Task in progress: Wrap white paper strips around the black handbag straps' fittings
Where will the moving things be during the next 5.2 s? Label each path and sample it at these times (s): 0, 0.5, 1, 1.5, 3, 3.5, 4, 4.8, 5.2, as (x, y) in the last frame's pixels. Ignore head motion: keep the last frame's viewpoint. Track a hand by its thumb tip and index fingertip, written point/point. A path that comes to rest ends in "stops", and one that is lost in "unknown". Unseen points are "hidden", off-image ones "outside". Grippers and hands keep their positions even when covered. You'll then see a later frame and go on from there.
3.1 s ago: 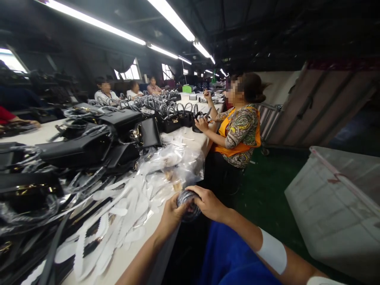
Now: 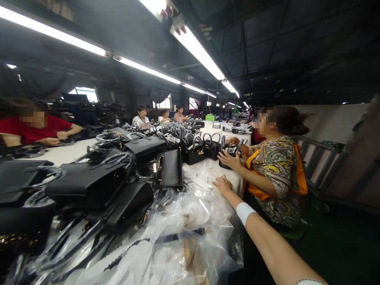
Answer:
white paper strip: (211, 180) (210, 180) (232, 190) outside outside outside outside outside outside
right hand: (214, 183)/(216, 181) (212, 178)/(214, 178) (236, 206)/(236, 212) outside outside outside outside outside outside

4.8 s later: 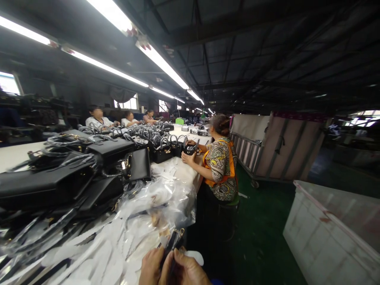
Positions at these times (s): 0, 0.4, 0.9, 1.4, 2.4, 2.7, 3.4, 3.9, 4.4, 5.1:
coiled black strap in clear plastic: (173, 245) (168, 245) (168, 245) (171, 258) (163, 243) (162, 242) (155, 256) (150, 251) (141, 262) (149, 266)
white paper strip: (192, 256) (188, 250) (186, 242) (179, 245) (165, 245) (167, 241) (154, 243) (146, 236) (138, 232) (146, 238)
left hand: (172, 258)/(171, 252) (169, 256)/(170, 244) (166, 251)/(169, 243) (173, 257)/(174, 252) (171, 266)/(169, 247) (174, 267)/(163, 244) (155, 242)/(155, 225) (146, 239)/(152, 232) (137, 231)/(138, 237) (144, 234)/(147, 234)
right hand: (175, 251)/(173, 250) (171, 247)/(174, 243) (171, 251)/(177, 239) (179, 247)/(175, 254) (164, 253)/(163, 241) (164, 245)/(161, 239) (152, 243)/(142, 249) (147, 238)/(146, 240) (144, 239)/(145, 243) (147, 234)/(147, 239)

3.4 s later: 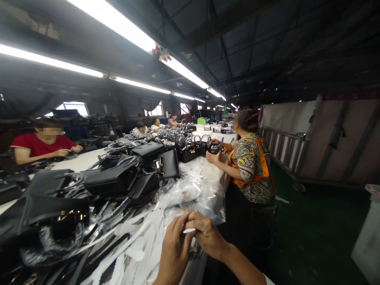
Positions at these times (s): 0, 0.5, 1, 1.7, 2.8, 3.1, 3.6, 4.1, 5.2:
coiled black strap in clear plastic: (191, 241) (186, 238) (180, 245) (186, 249) (197, 255) (198, 255) (198, 255) (189, 245) (193, 245)
white paper strip: (189, 230) (182, 224) (175, 220) (182, 225) (191, 239) (196, 238) (192, 231) (182, 230) (188, 237)
left hand: (190, 230)/(189, 215) (183, 226)/(186, 222) (175, 218)/(175, 224) (180, 222)/(183, 223) (190, 233)/(189, 236) (196, 237)/(194, 242) (191, 233)/(191, 236) (177, 224)/(177, 228) (189, 229)/(188, 238)
right hand: (188, 230)/(180, 233) (183, 226)/(182, 227) (181, 226)/(181, 230) (182, 222)/(183, 227) (190, 232)/(193, 235) (195, 234)/(197, 236) (196, 233)/(197, 238) (190, 228)/(190, 238) (193, 230)/(193, 245)

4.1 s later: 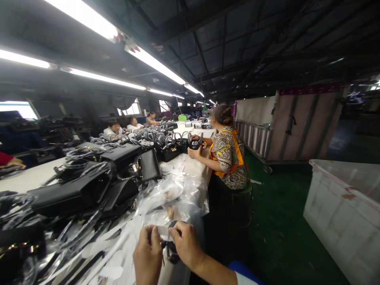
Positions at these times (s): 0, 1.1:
white paper strip: (163, 233) (171, 238)
left hand: (158, 228)/(158, 232) (171, 230)/(171, 239)

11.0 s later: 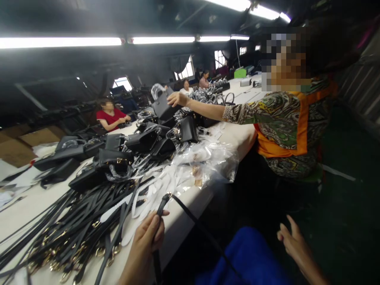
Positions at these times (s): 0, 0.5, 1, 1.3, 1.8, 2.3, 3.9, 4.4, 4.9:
black strap with gold buckle: (168, 198) (194, 207) (234, 261) (216, 235) (220, 222) (242, 234) hidden (278, 241) (214, 217)
clear plastic sleeve: hidden hidden hidden hidden hidden hidden (161, 155) (181, 184) (203, 217)
left hand: (159, 216)/(167, 211) (189, 235)/(194, 229) (229, 277)/outside (192, 223)/(190, 236) (186, 219)/(188, 228) (198, 197)/(198, 196) (144, 144)/(138, 143) unknown

